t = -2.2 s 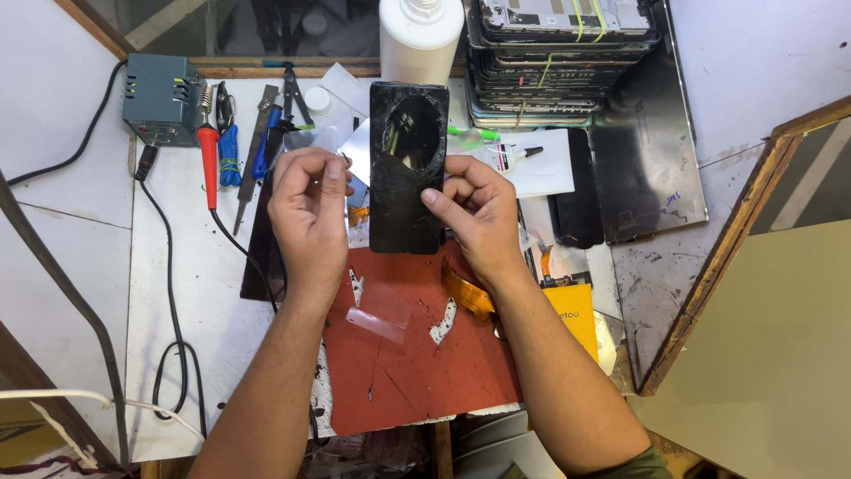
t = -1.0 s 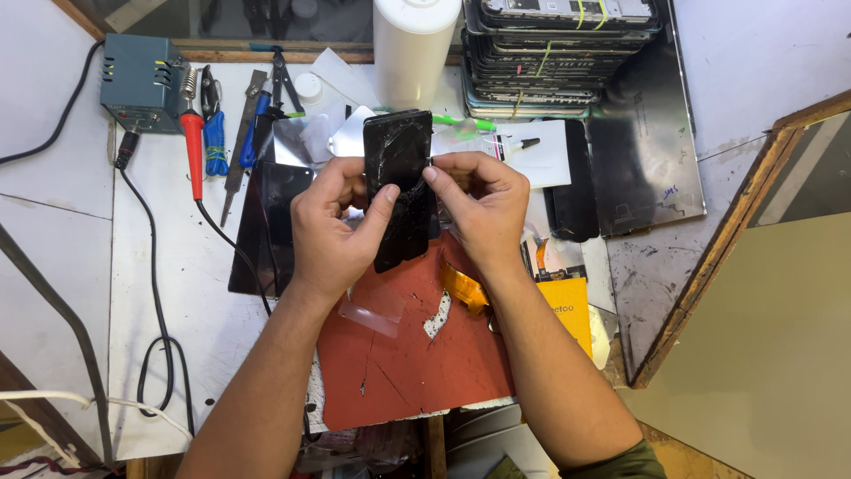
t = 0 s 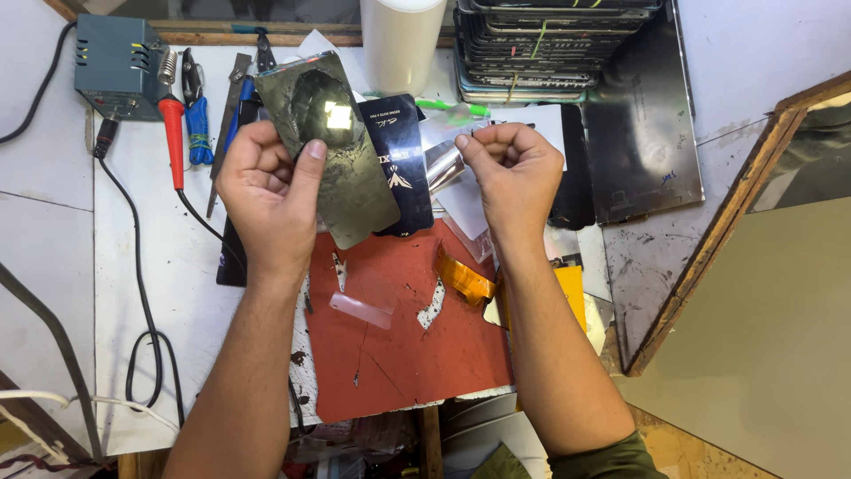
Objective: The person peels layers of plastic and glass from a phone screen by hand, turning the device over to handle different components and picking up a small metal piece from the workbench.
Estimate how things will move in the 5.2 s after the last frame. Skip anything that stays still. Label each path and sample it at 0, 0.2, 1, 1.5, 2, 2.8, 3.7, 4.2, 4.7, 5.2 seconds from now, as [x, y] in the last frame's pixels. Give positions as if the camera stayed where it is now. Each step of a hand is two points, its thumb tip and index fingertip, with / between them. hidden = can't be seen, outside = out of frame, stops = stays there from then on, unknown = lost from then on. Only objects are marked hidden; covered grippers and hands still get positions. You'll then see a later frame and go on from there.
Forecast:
cracked black phone screen: [330, 150] [330, 152] [338, 149] [289, 203] [323, 131] [350, 163] [371, 180] stops
black plastic sheet with gold print: [399, 165] [397, 165] [401, 149] [348, 189] [455, 63] [432, 131] [458, 158] [458, 162] [459, 158] [456, 166]
left hand: [317, 144]/[299, 129] [320, 144]/[303, 132] [324, 143]/[306, 125] [270, 192]/[244, 171] [295, 110]/[274, 80] [326, 142]/[321, 114] [365, 145]/[355, 110] [366, 146]/[358, 111] [368, 148]/[355, 107] [363, 149]/[350, 112]
right hand: [464, 139]/[473, 137] [462, 133]/[470, 140] [404, 202]/[430, 127] [370, 222]/[385, 198] [489, 98]/[502, 71] [455, 159]/[468, 116] [431, 183]/[440, 143] [427, 183]/[431, 163] stops

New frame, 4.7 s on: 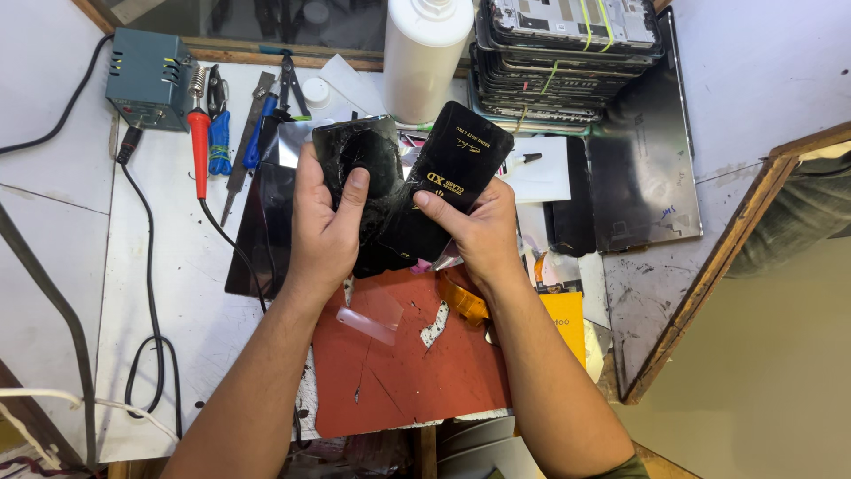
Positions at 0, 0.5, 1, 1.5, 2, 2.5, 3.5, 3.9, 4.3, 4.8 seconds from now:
cracked black phone screen: [366, 196] [364, 197] [368, 202] [373, 208] [371, 204] [378, 210] stops
black plastic sheet with gold print: [445, 182] [443, 189] [445, 190] [449, 191] [447, 190] [451, 195] stops
left hand: [364, 170]/[355, 133] [359, 170]/[350, 137] [366, 176]/[355, 139] [380, 180]/[373, 150] [395, 195]/[368, 144] [400, 201]/[378, 152] [400, 208]/[362, 139] [401, 207]/[364, 145] [399, 208]/[356, 145] [400, 211]/[350, 146]

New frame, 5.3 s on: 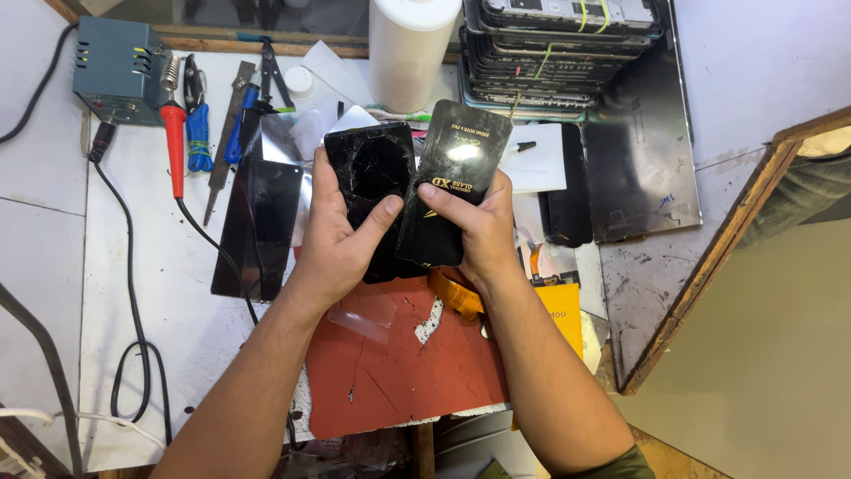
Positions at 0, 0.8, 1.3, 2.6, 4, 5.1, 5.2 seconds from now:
left hand: [396, 201]/[343, 128] [386, 185]/[364, 141] [382, 184]/[349, 135] [382, 182]/[360, 147] [381, 180]/[366, 151] [390, 190]/[375, 140] [395, 194]/[380, 141]
right hand: [427, 188]/[431, 160] [430, 179]/[426, 169] [426, 179]/[425, 168] [428, 175]/[427, 166] [431, 174]/[426, 164] [439, 173]/[436, 160] [440, 175]/[437, 160]

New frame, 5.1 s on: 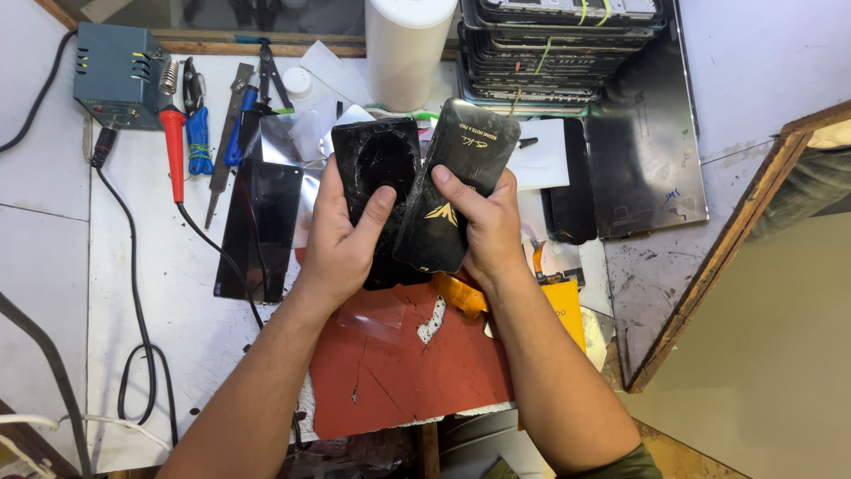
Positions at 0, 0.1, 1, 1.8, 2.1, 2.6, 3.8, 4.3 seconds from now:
left hand: [389, 188]/[374, 137] [394, 191]/[378, 138] [394, 191]/[381, 144] [395, 189]/[379, 140] [399, 193]/[383, 143] [381, 186]/[367, 139] [398, 202]/[394, 168] [394, 199]/[387, 160]

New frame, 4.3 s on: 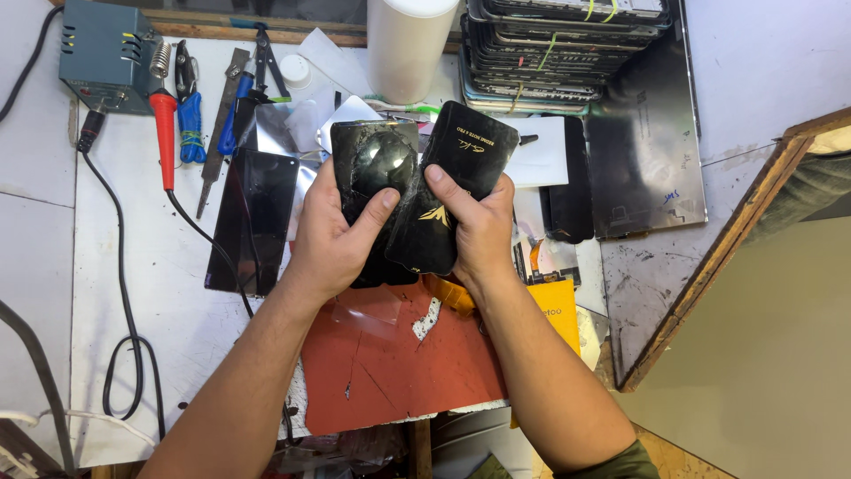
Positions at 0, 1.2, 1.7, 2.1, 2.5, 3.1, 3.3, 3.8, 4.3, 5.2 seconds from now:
black plastic sheet with gold print: [452, 188] [461, 184] [455, 185] [455, 185] [459, 184] [442, 189] [445, 190] [444, 193] [440, 193] [436, 199]
left hand: [395, 193]/[389, 154] [403, 198]/[397, 158] [402, 194]/[393, 157] [395, 191]/[389, 156] [399, 191]/[395, 157] [371, 169]/[372, 154] [372, 171]/[375, 157] [379, 178]/[382, 167] [377, 178]/[380, 159] [375, 176]/[375, 156]

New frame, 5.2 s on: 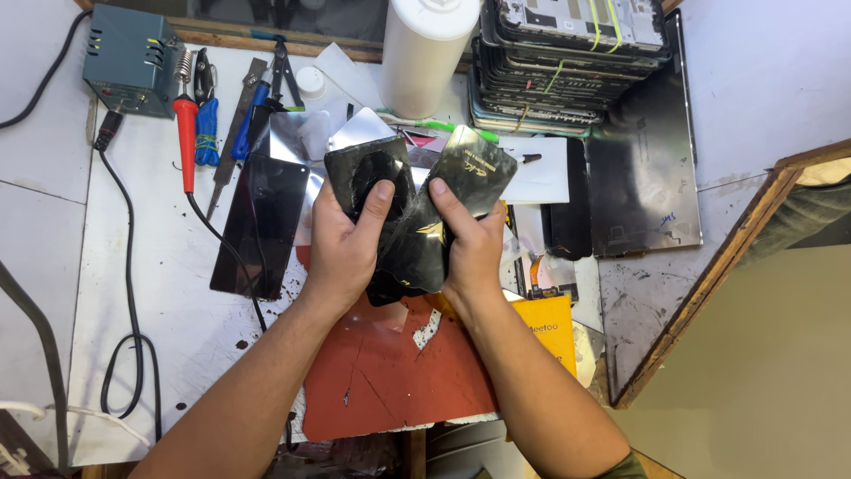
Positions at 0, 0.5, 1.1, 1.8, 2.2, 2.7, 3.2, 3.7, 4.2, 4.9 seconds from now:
left hand: [388, 185]/[388, 166] [390, 190]/[390, 168] [386, 191]/[387, 170] [387, 193]/[386, 171] [386, 190]/[384, 172] [388, 191]/[387, 173] [387, 192]/[383, 177] [392, 198]/[390, 183] [395, 197]/[392, 182] [398, 208]/[383, 157]

